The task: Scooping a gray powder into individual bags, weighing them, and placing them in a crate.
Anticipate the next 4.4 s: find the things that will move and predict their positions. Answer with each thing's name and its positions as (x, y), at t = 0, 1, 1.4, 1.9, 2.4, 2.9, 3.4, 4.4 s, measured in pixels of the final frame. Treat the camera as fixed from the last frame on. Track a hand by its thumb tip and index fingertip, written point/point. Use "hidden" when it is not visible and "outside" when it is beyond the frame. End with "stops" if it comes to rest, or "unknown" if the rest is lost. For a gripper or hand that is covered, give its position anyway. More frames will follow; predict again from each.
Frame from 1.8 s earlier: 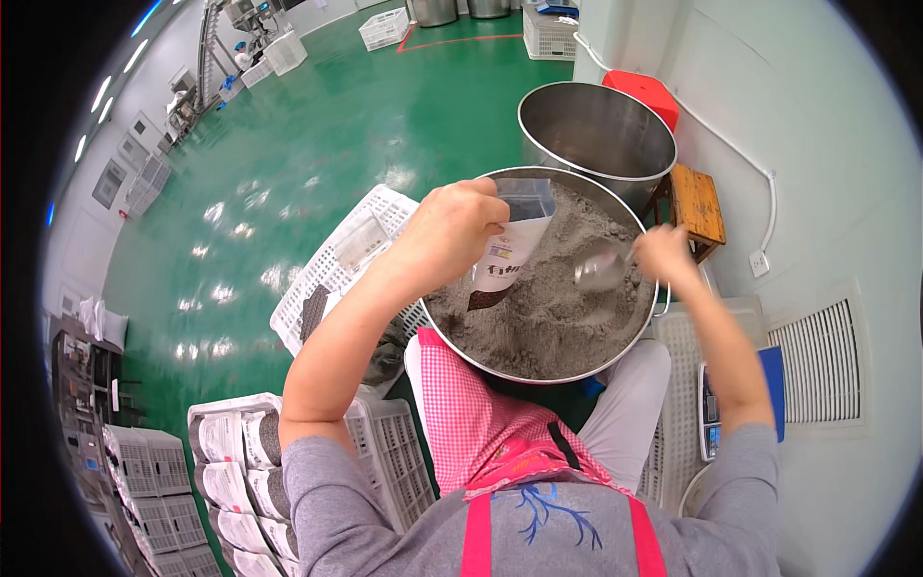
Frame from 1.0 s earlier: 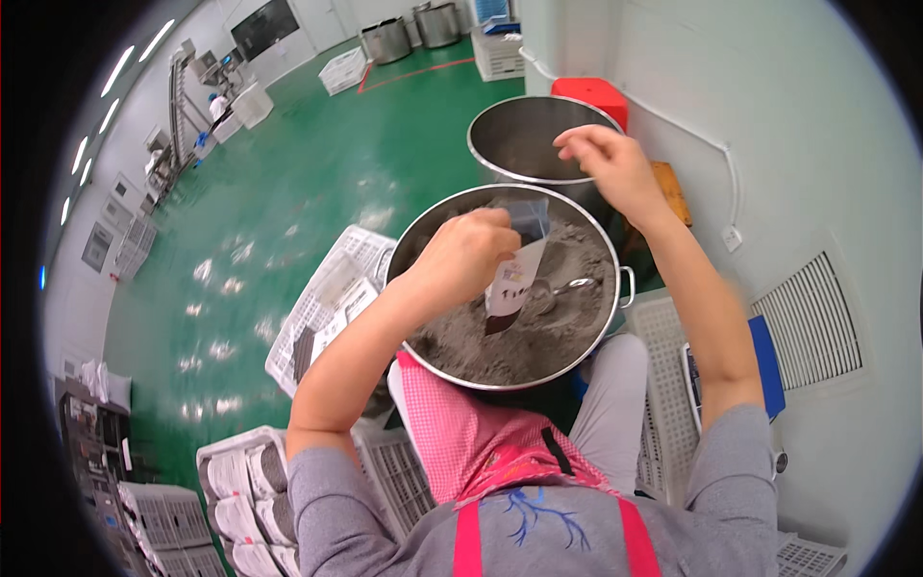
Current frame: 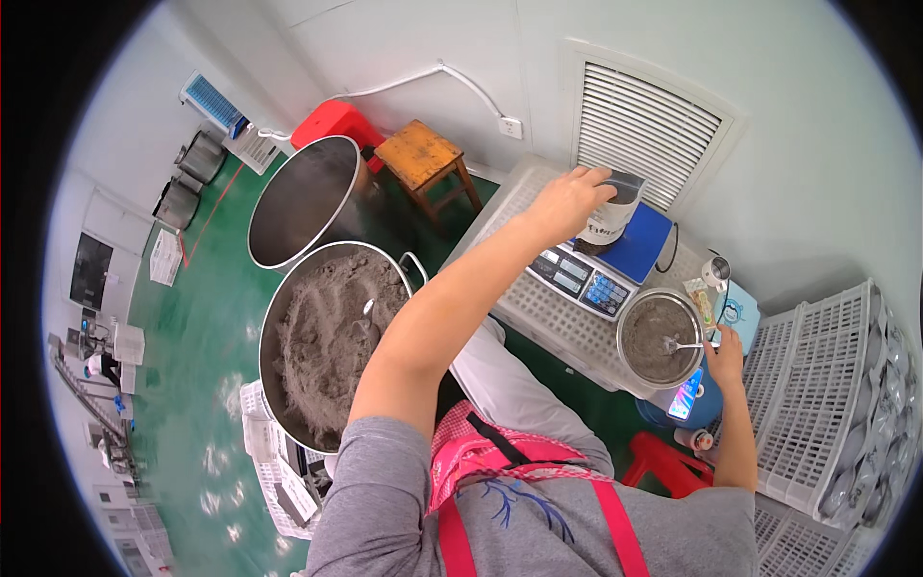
white and brown printed pouch: (610, 213) (602, 211) (596, 218) (537, 313) (552, 317) (529, 328) (557, 319) (382, 417)
left hand: (584, 203)/(610, 192) (536, 240)/(541, 209) (579, 228)/(573, 223) (520, 322)/(520, 311) (517, 319)/(527, 308) (518, 333)/(522, 325) (536, 330)/(533, 327) (380, 433)/(369, 421)
right hand: (709, 342)/(719, 326) (704, 291)/(708, 285) (627, 213)/(622, 212) (573, 322)/(568, 306) (589, 314)/(579, 304) (539, 320)/(530, 317) (589, 299)/(582, 290) (390, 365)/(378, 364)

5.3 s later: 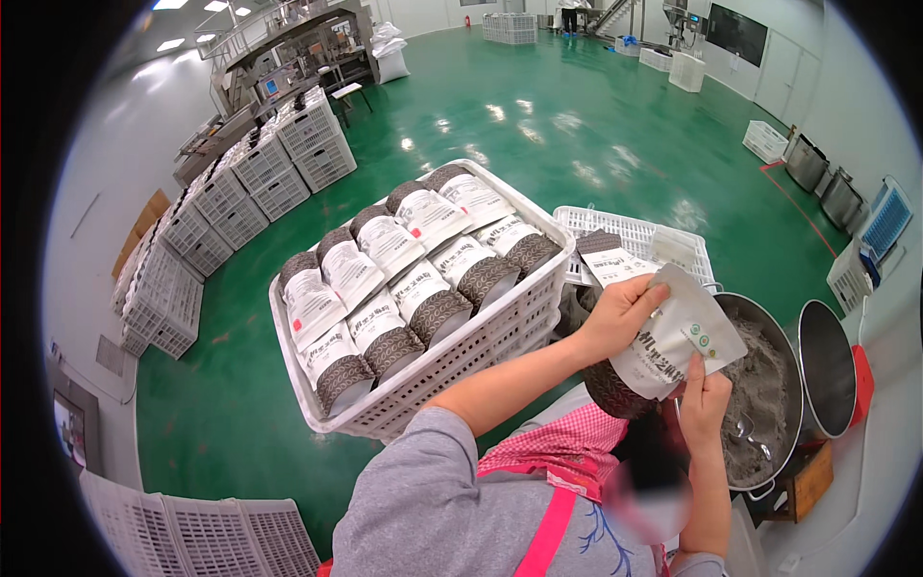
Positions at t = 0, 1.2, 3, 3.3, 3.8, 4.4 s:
white and brown printed pouch: (660, 343) (510, 221) (518, 225) stops
white and brown printed pouch: (611, 260) (611, 260) (608, 258) (606, 248) (739, 278) (782, 360)
left hand: (667, 297)/(673, 285) (494, 227)/(487, 244) (603, 293)/(603, 288) (604, 274)/(603, 273) (711, 311)/(709, 313) (761, 412)/(768, 410)
right hand: (691, 359)/(679, 368) (685, 334)/(684, 330) (719, 404)/(717, 400) (717, 405)/(716, 402) (726, 335)/(729, 325) (787, 406)/(780, 396)

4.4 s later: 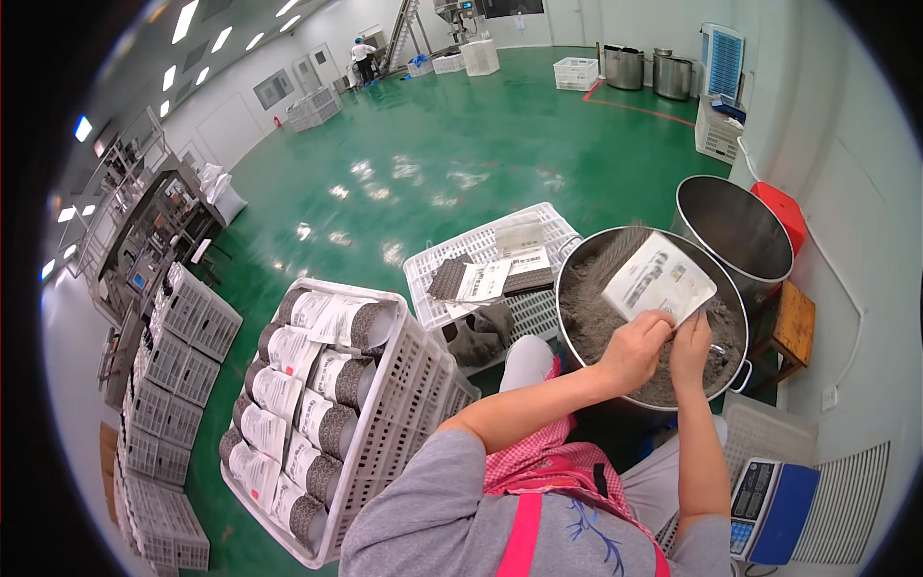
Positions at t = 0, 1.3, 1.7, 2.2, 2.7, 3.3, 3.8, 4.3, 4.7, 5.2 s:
white and brown printed pouch: (652, 278) (636, 260) (647, 274) (676, 313) (668, 357) (617, 346) (590, 434) (607, 420) (586, 380) (570, 371)
shiny metal scoop: (717, 351) (717, 351) (717, 351) (717, 351) (717, 351) (717, 351) (717, 351) (717, 351) (682, 343) (693, 350)
left hand: (664, 338)/(669, 333) (630, 304)/(630, 295) (650, 329)/(652, 324) (673, 384)/(671, 383) (622, 308)/(620, 296) (541, 322)/(544, 335) (608, 428)/(625, 411) (585, 428)/(591, 418) (559, 396)/(570, 387) (546, 388)/(552, 379)
right hand: (695, 310)/(683, 304) (666, 310)/(670, 316) (681, 322)/(670, 306) (687, 309)/(675, 293) (680, 347)/(664, 330) (682, 367)/(660, 350) (618, 426)/(617, 418) (657, 392)/(652, 388) (701, 347)/(707, 348) (731, 346)/(734, 344)

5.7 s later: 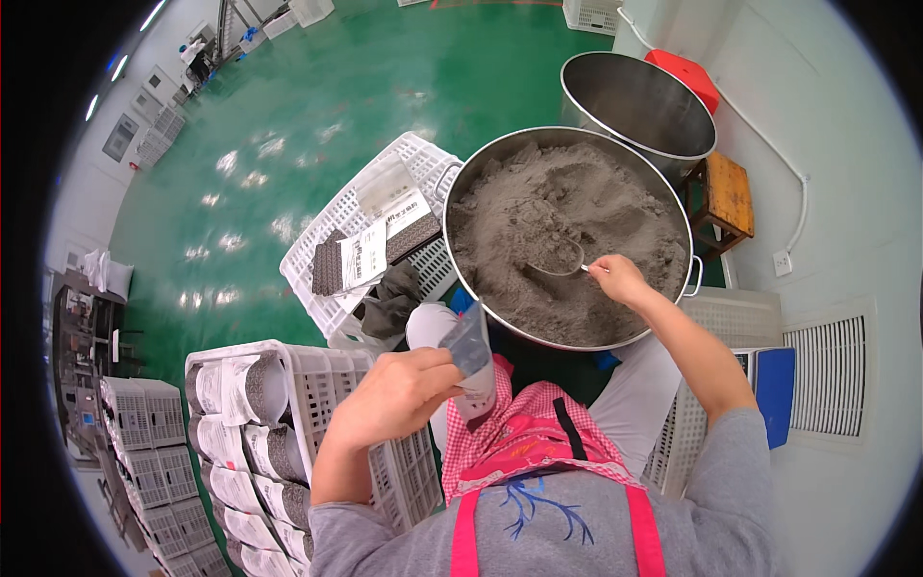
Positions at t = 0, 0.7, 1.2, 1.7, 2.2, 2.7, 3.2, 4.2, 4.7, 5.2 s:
white and brown printed pouch: (472, 368) (498, 221) (596, 198) (535, 175) (500, 186) (564, 209) (589, 207) (581, 198) (569, 202) (553, 215)
shiny metal scoop: (557, 257) (645, 180) (661, 141) (663, 245) (593, 245) (667, 153) (674, 119) (635, 259) (651, 257) (670, 214)
left hand: (456, 396)/(454, 384) (525, 199)/(526, 198) (601, 173)/(603, 168) (533, 140)/(531, 136) (493, 154)/(496, 149) (578, 181)/(584, 180) (594, 175)/(597, 170) (559, 192)/(565, 188) (551, 188)/(554, 185) (545, 202)/(547, 197)
right hand: (590, 271)/(593, 275) (691, 192)/(687, 190) (656, 107)/(660, 109) (700, 243)/(700, 245) (626, 251)/(625, 248) (713, 140)/(711, 137) (726, 99)/(725, 97) (656, 260)/(661, 258) (680, 251)/(676, 249) (707, 218)/(704, 214)

